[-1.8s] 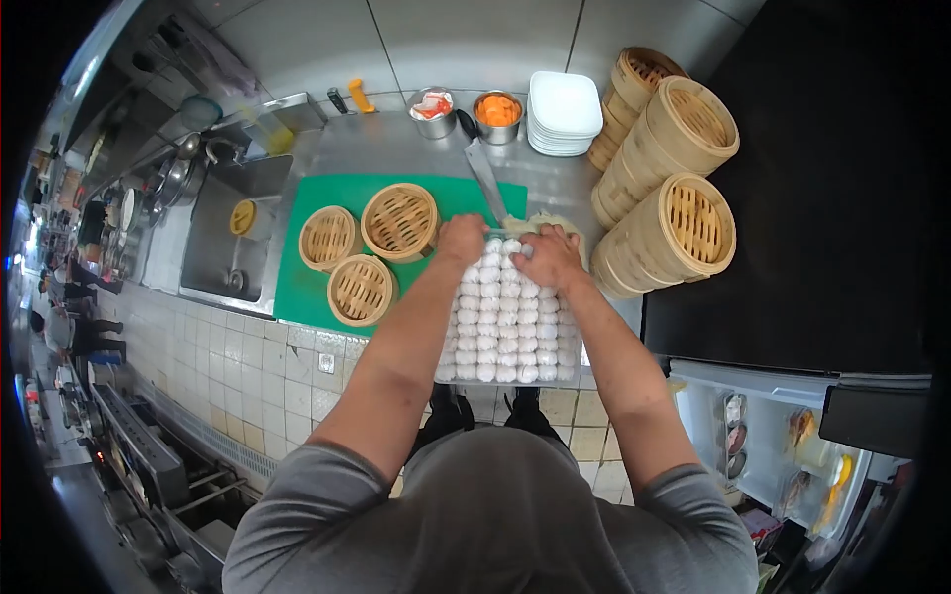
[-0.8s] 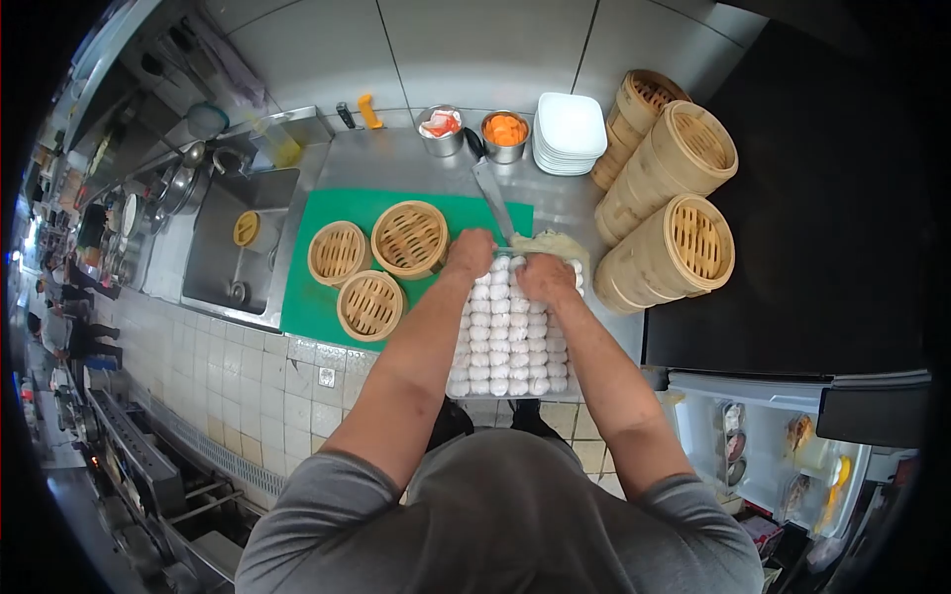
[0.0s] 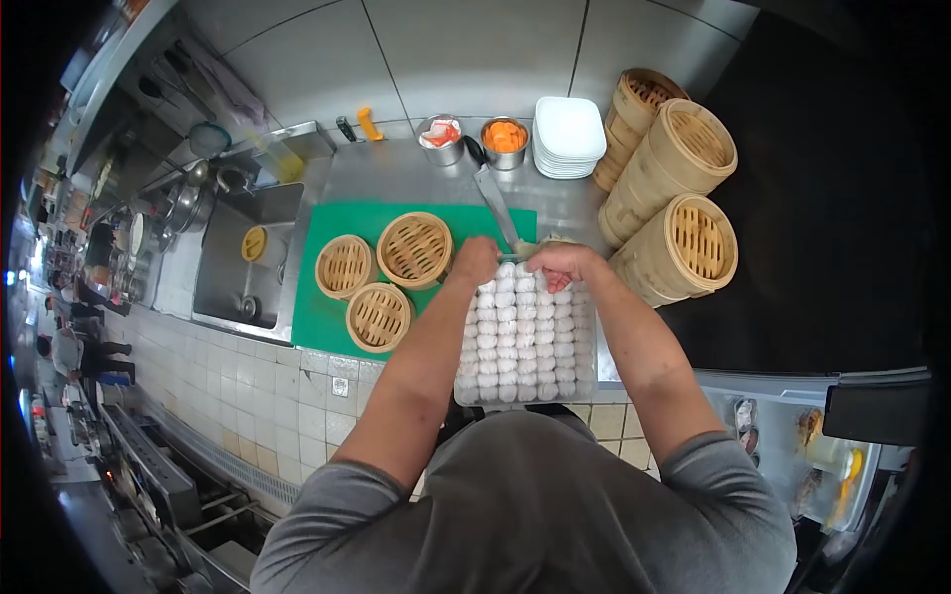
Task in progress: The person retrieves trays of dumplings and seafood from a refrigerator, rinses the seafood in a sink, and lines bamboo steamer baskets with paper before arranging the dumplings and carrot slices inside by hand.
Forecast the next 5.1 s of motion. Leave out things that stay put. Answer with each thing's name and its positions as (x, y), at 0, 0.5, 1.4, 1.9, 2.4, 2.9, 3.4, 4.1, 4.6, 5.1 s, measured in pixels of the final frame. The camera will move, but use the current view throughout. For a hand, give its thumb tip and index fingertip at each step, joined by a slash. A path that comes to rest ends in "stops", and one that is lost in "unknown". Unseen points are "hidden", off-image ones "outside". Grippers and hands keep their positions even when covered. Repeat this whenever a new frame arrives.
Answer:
large clear tray of white dumplings: (523, 331) (526, 334) (526, 334) (526, 334) (526, 334) (526, 334) (526, 334) (527, 333) (531, 338) (551, 351)
white dumpling: hidden hidden (509, 249) (485, 226) (490, 228) (361, 215) stops
white dumpling: hidden hidden hidden hidden hidden (471, 260) (345, 229) stops
white dumpling: hidden hidden (522, 251) (496, 225) (502, 232) (508, 239) (515, 247) (356, 232) stops
left hand: (497, 253)/(496, 254) (513, 310)/(514, 264) (512, 267)/(512, 249) (482, 218)/(485, 220) (475, 209)/(477, 214) (505, 274)/(503, 267) (528, 314)/(524, 300) (470, 389)/(485, 378) (471, 388)/(483, 369) (467, 376)/(493, 358)
right hand: (525, 269)/(541, 274) (558, 293)/(538, 274) (514, 267)/(510, 253) (489, 219)/(492, 223) (489, 203)/(491, 212) (551, 275)/(536, 275) (539, 269)/(529, 245) (598, 380)/(589, 384) (591, 398)/(581, 390) (592, 425)/(586, 412)

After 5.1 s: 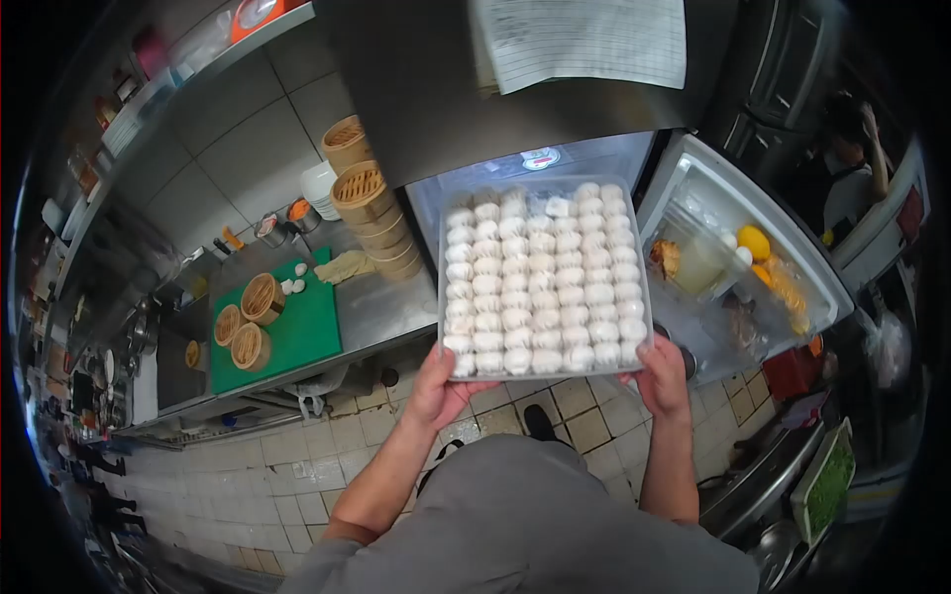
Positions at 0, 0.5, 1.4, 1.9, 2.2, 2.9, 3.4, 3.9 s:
large clear tray of white dumplings: (544, 282) (524, 183) hidden hidden hidden (494, 164) stops
brown piece of cooked meat: hidden hidden (534, 249) (383, 351) (322, 281) (336, 284) stops
freezer door: (528, 82) (528, 82) (528, 82) (528, 82) (528, 82) (860, 95) (903, 158) (898, 233)
left hand: (449, 344)/(476, 324) (427, 223)/(452, 217) (417, 493)/(424, 483) (354, 361)/(369, 351) (368, 344)/(376, 337) (357, 395)/(416, 358) (439, 361)/(462, 288) outside
right hand: (641, 345)/(623, 338) (631, 173)/(618, 175) (539, 254)/(539, 255) (435, 411)/(436, 398) (539, 429)/(540, 423) (779, 457)/(755, 416) (864, 485)/(877, 435) (853, 452)/(860, 402)

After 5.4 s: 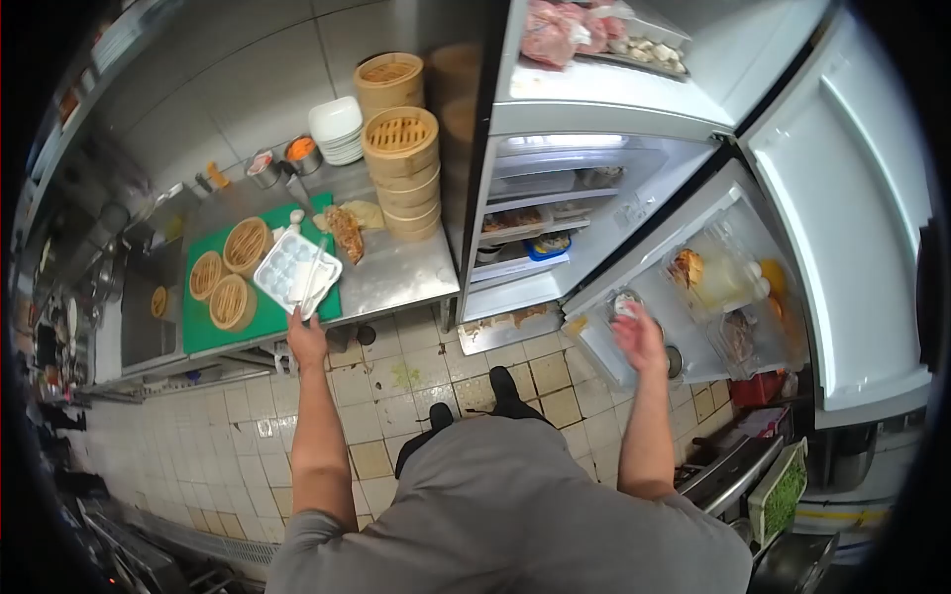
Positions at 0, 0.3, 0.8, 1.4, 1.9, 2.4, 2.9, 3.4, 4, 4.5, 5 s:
clear round container of shrimp: hidden hidden hidden (559, 251) (514, 362) (495, 380) (514, 349) (534, 308) (523, 254) stops
handful of raw shrimp: hidden hidden hidden hidden hidden (492, 377) (559, 338) (613, 348) (614, 347) (584, 321) (532, 338)
left hand: (313, 320)/(297, 309) (335, 369)/(305, 354) (446, 477)/(422, 480) (475, 433)/(458, 425) (520, 386)/(511, 371) (506, 412)/(493, 394) (512, 373)/(509, 360) (523, 316)/(523, 312) (513, 257)/(509, 259) (505, 257)/(503, 261) (540, 366)/(541, 334)
right hand: (641, 309)/(629, 304) (568, 290)/(562, 296) (560, 239)/(562, 246) (567, 260)/(569, 261) (550, 367)/(554, 368) (498, 389)/(499, 372) (550, 348)/(551, 340) (608, 356)/(613, 348) (613, 351)/(618, 346) (581, 326)/(586, 320) (529, 346)/(528, 336)

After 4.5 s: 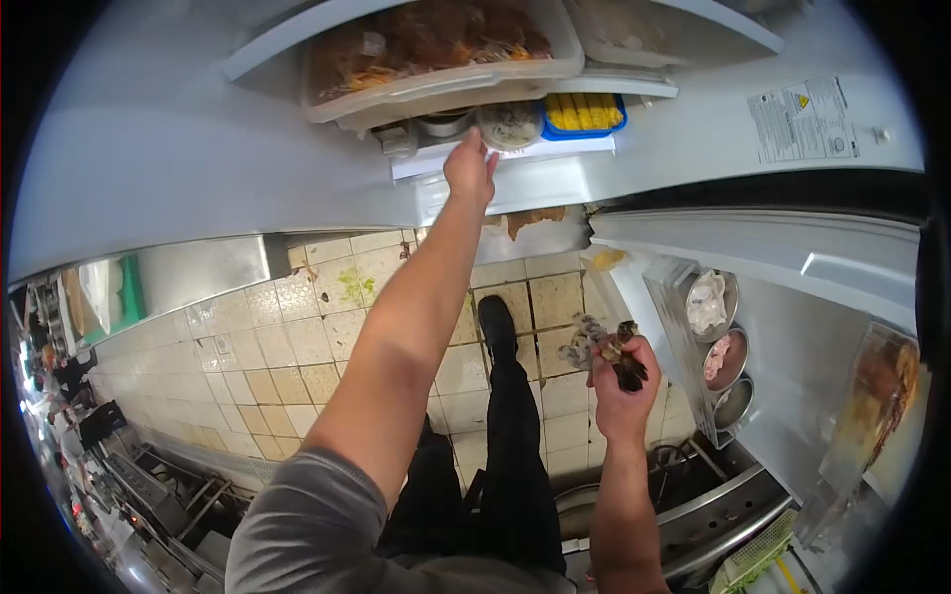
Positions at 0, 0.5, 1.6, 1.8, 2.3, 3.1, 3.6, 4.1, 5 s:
refrigerator door with shelves: (780, 356) (780, 356) (780, 356) (813, 450) (566, 425) hidden hidden hidden hidden
handful of raw shrimp: (605, 350) (425, 427) (200, 505) (182, 481) (118, 478) (60, 361) (56, 304) (63, 306) (64, 225)
left hand: (474, 132)/(474, 137) (421, 527)/(436, 467) (175, 532)/(176, 517) (155, 513)/(159, 501) (100, 522)/(93, 499) unknown
right hand: (596, 360)/(611, 351) (390, 500)/(389, 478) unknown

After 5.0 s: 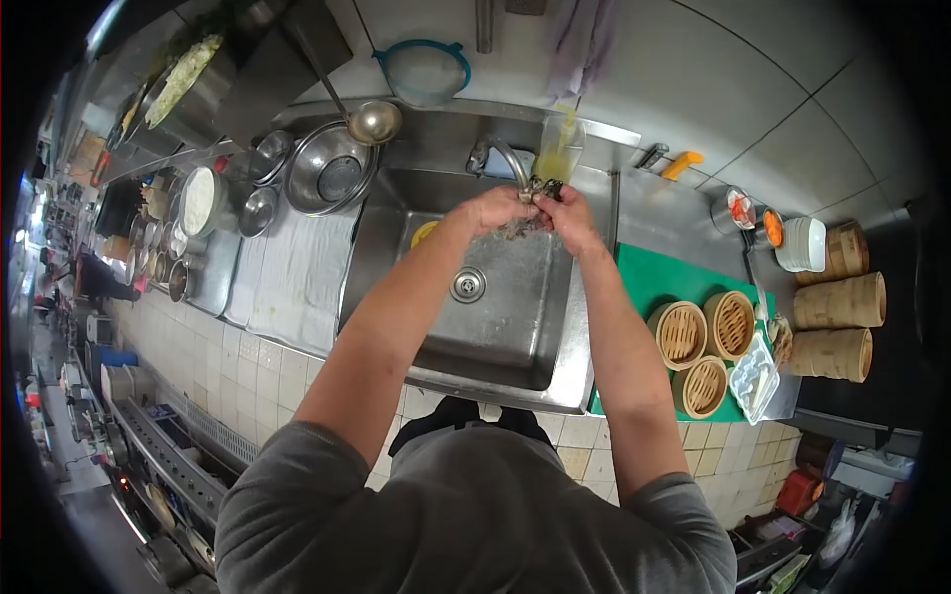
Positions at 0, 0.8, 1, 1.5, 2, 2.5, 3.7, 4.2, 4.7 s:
handful of raw shrimp: (529, 211) (528, 222) (518, 224) (518, 232) (504, 257) (483, 261) (330, 173) (330, 173) hidden
left hand: (538, 213)/(543, 213) (533, 225)/(538, 221) (524, 236)/(518, 232) (517, 257)/(514, 238) (520, 280)/(520, 275) (495, 287)/(490, 291) (391, 308)/(395, 300) (519, 194)/(518, 189) (479, 252)/(478, 236)
right hand: (536, 198)/(537, 200) (523, 203)/(527, 200) (518, 210)/(517, 206) (512, 228)/(513, 223) (494, 276)/(493, 269) (470, 281)/(465, 273) (410, 313)/(413, 306) (606, 528)/(603, 528) (654, 534)/(655, 535)

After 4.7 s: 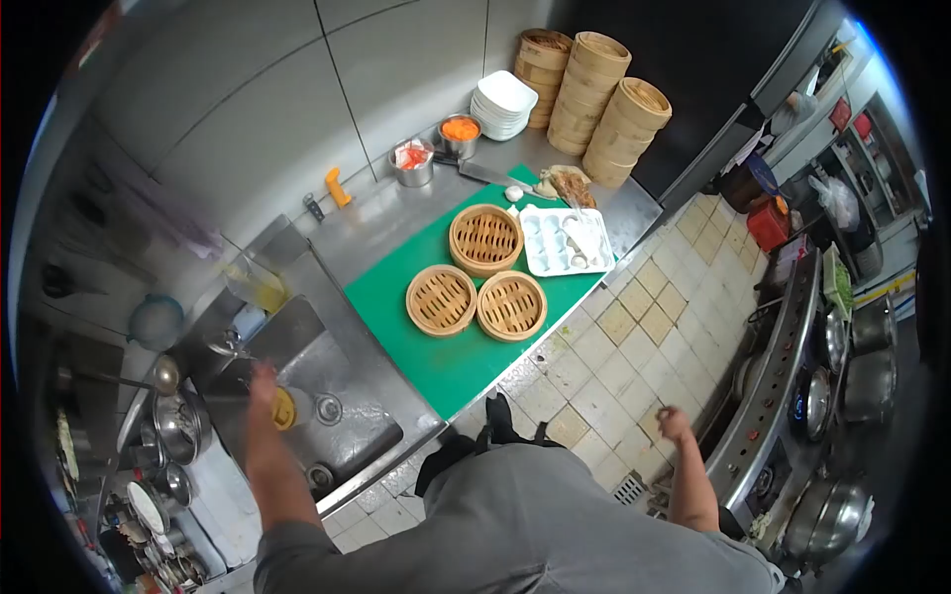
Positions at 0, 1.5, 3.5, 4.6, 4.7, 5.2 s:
round grey perforated steamer liner: hidden outside (447, 290) (428, 298) stops
round grey perforated steamer liner: hidden hidden hidden hidden (508, 281) (494, 311)
left hand: (288, 391)/(281, 380) (415, 468)/(402, 467) (491, 305)/(465, 283) (465, 295)/(461, 274) (447, 298)/(439, 280) (496, 327)/(475, 311)
right hand: (657, 419)/(660, 417) outside outside (577, 186)/(559, 186) (534, 290)/(517, 279) (506, 313)/(488, 292)

